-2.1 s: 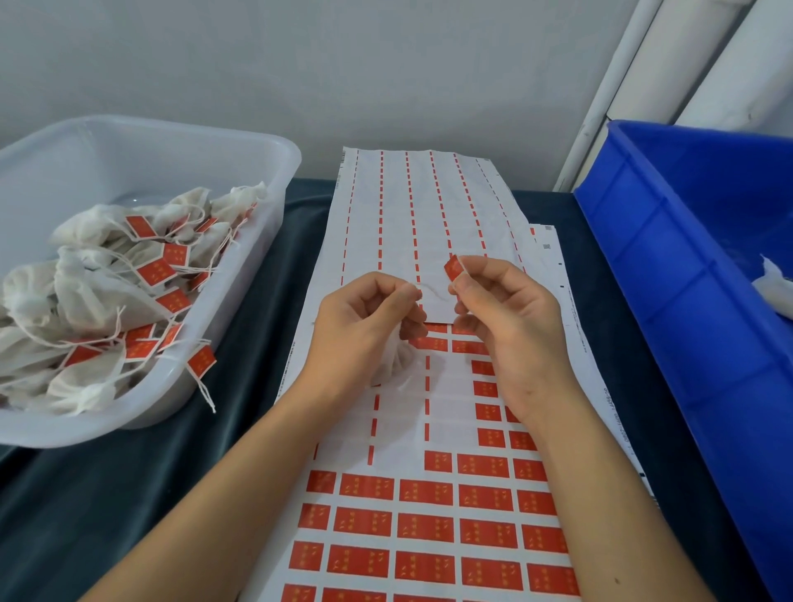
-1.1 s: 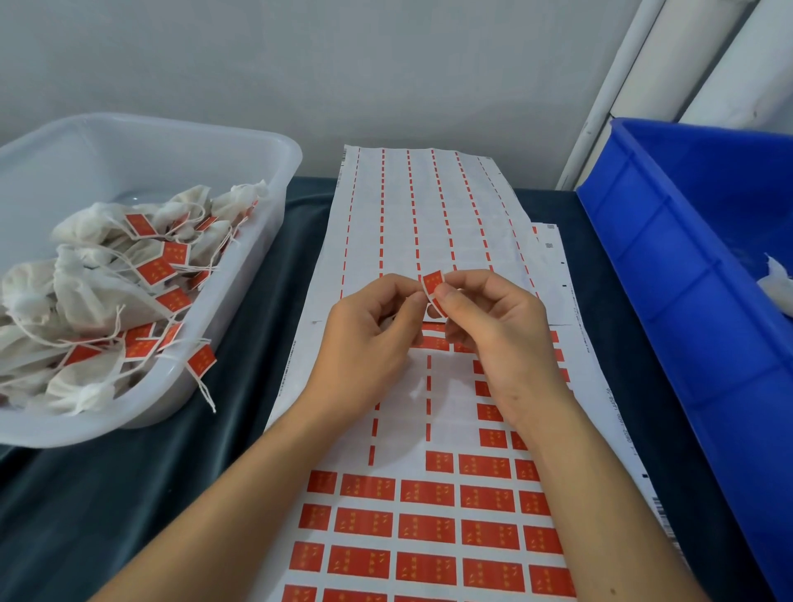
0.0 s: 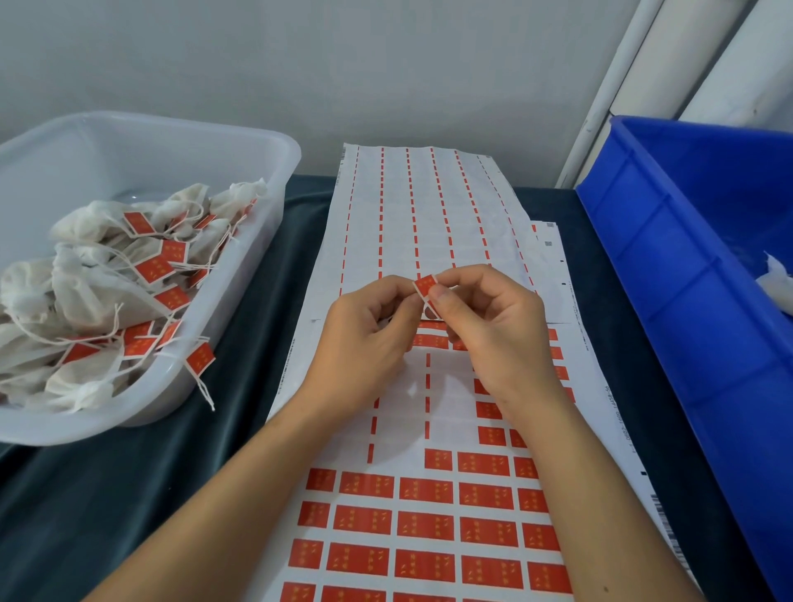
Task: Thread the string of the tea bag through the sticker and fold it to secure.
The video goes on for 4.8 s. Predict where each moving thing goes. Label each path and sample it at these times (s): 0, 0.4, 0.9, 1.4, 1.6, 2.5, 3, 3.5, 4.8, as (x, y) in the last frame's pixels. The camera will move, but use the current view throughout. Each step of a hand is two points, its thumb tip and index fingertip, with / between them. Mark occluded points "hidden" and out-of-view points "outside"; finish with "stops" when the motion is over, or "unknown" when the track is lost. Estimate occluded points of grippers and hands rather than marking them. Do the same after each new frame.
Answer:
left hand: (414, 291)/(436, 308) (411, 299)/(430, 321) (407, 287)/(421, 320) (419, 291)/(426, 317) (419, 292)/(421, 320) (423, 297)/(424, 325) (423, 299)/(426, 326) (415, 291)/(424, 327) (429, 298)/(424, 282)
right hand: (433, 286)/(434, 281) (436, 284)/(436, 277) (464, 266)/(437, 255) (439, 289)/(424, 295) (444, 292)/(436, 296) (450, 290)/(439, 313) (465, 275)/(436, 293) (436, 296)/(434, 291) (440, 299)/(430, 289)

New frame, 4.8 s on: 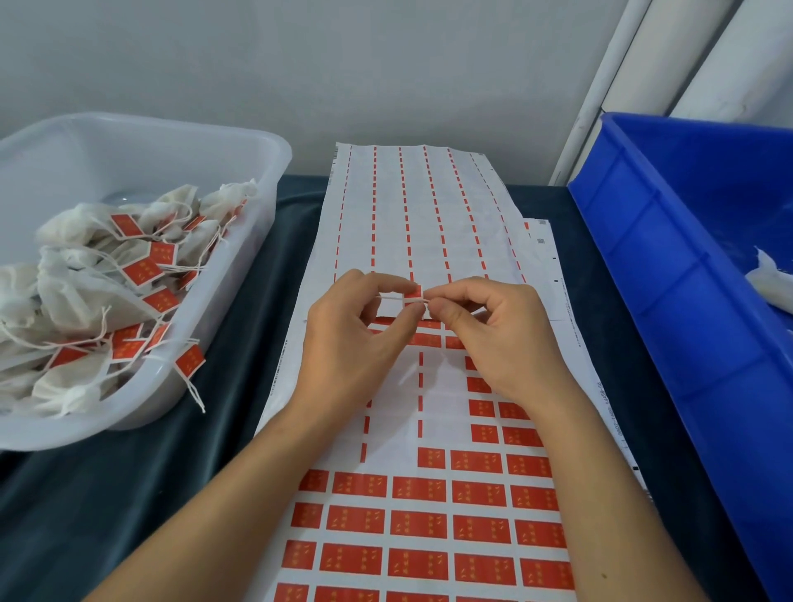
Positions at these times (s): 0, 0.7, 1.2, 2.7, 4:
red sticker label: (415, 299) (433, 307) (431, 307) (433, 313) (433, 320)
left hand: (420, 298)/(415, 281) (426, 301)/(427, 303) (423, 295)/(425, 298) (422, 302)/(427, 309) (417, 305)/(424, 318)
right hand: (431, 298)/(421, 289) (441, 284)/(436, 287) stops

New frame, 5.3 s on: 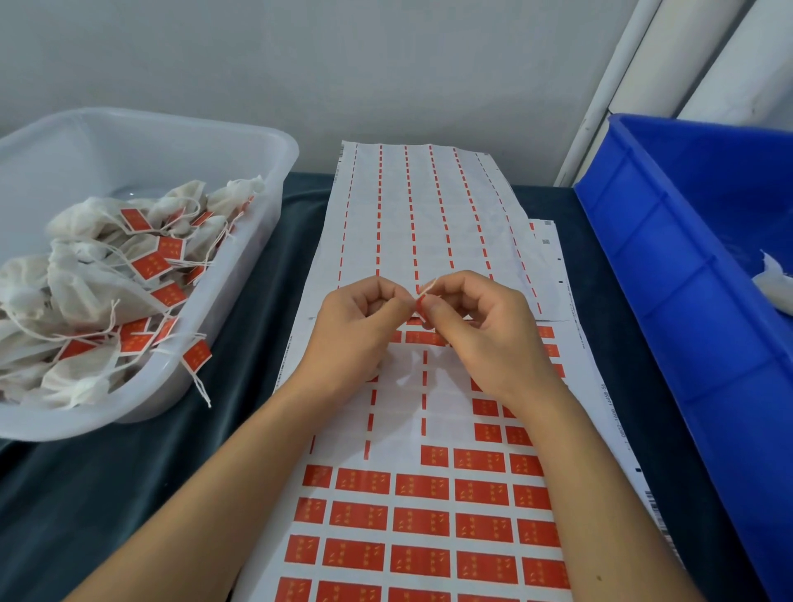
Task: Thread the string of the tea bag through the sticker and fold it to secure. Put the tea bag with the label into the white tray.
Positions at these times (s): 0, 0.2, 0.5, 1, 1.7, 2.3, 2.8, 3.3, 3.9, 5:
white tea bag with string: (379, 362) (383, 362) (384, 361) hidden hidden (392, 346) (374, 319) (217, 189) (217, 195) (233, 197)
red sticker label: (421, 304) (425, 298) (425, 299) hidden hidden (454, 290) hidden hidden hidden hidden
left hand: (406, 295)/(418, 311) (409, 292)/(420, 308) (409, 292)/(420, 308) (421, 301)/(428, 313) (418, 301)/(426, 316) (401, 311)/(399, 307) (380, 294)/(376, 306) (170, 195)/(171, 207) (110, 213)/(122, 213) (473, 342)/(494, 311)
right hand: (426, 297)/(422, 292) (427, 294)/(425, 288) (425, 298)/(422, 300) (432, 296)/(429, 305) (430, 297)/(428, 309) (461, 269)/(460, 277) (375, 339)/(375, 328) (169, 280)/(155, 249) (167, 272)/(191, 290) (477, 369)/(470, 364)

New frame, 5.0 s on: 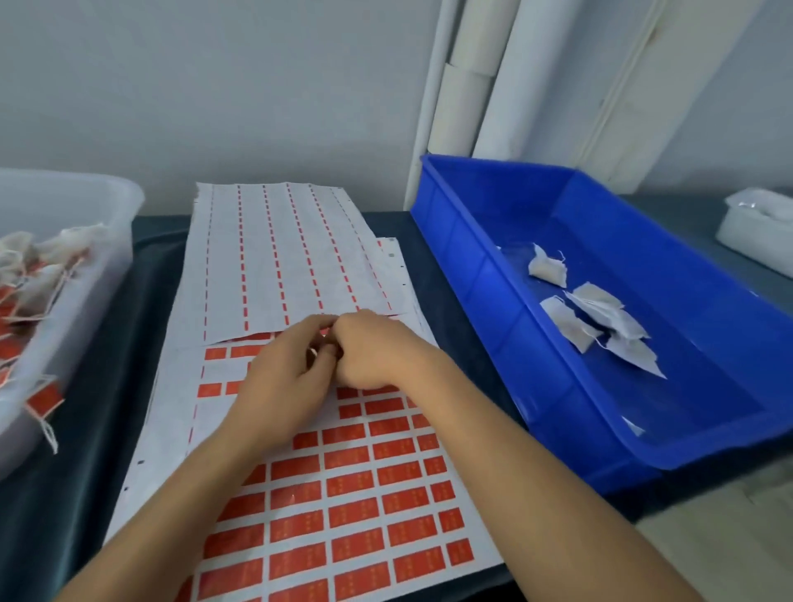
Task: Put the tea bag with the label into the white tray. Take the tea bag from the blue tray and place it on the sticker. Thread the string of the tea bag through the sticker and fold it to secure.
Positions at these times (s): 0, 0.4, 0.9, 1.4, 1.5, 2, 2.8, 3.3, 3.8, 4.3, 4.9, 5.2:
white tea bag with string: hidden hidden hidden hidden hidden (539, 273) (307, 351) (309, 349) (318, 353) (336, 368) (325, 354) (333, 356)
left hand: (330, 340)/(344, 312) (424, 328)/(431, 271) (473, 364)/(484, 314) (466, 364)/(478, 320) (461, 365)/(472, 322) (461, 361)/(469, 320) (292, 321)/(313, 343) (292, 317)/(320, 333) (334, 341)/(339, 339) (343, 361)/(339, 386) (337, 337)/(342, 364) (340, 349)/(340, 380)
right hand: (339, 362)/(334, 359) (445, 261)/(447, 259) (529, 322)/(521, 322) (535, 313)/(516, 307) (538, 323)/(524, 319) (553, 256)/(541, 254) (302, 302)/(297, 310) (321, 288)/(302, 293) (348, 283)/(314, 296) (390, 278)/(357, 288) (387, 273)/(355, 269) (391, 274)/(361, 276)

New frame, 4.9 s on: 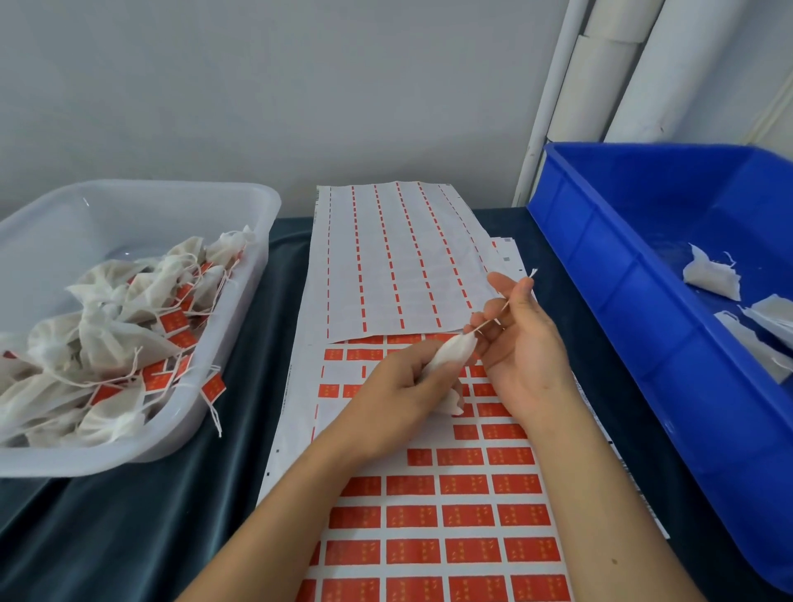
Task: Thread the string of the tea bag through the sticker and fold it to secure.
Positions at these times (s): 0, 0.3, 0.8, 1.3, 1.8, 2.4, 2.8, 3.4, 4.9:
white tea bag with string: (450, 365) (456, 367) (451, 363) (429, 357) (448, 363) (413, 342) (431, 362) (423, 349) (398, 336)
left hand: (468, 350)/(468, 378) (467, 362)/(463, 394) (457, 355)/(468, 381) (445, 357)/(452, 372) (457, 351)/(456, 382) (413, 316)/(436, 327) (453, 357)/(447, 375) (430, 337)/(438, 344) (407, 320)/(415, 325)
right hand: (520, 279)/(482, 274) (524, 281)/(490, 282) (525, 282)/(488, 277) (507, 284)/(479, 273) (527, 283)/(496, 276) (448, 305)/(417, 310) (443, 306)/(415, 307) (441, 309)/(419, 318) (422, 324)/(414, 316)

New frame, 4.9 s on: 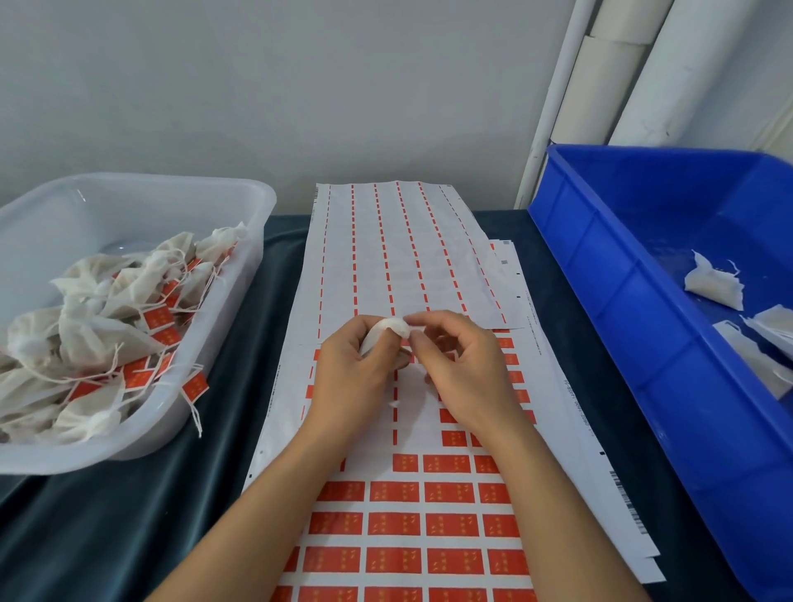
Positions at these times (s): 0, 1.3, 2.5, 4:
white tea bag with string: (388, 338) (395, 345) (401, 348) (399, 353)
left hand: (397, 322)/(406, 327) (407, 324)/(420, 347) (413, 335)/(425, 350) (425, 337)/(434, 334)
right hand: (413, 326)/(405, 318) (415, 335)/(418, 326) (422, 342)/(420, 330) (450, 313)/(447, 314)

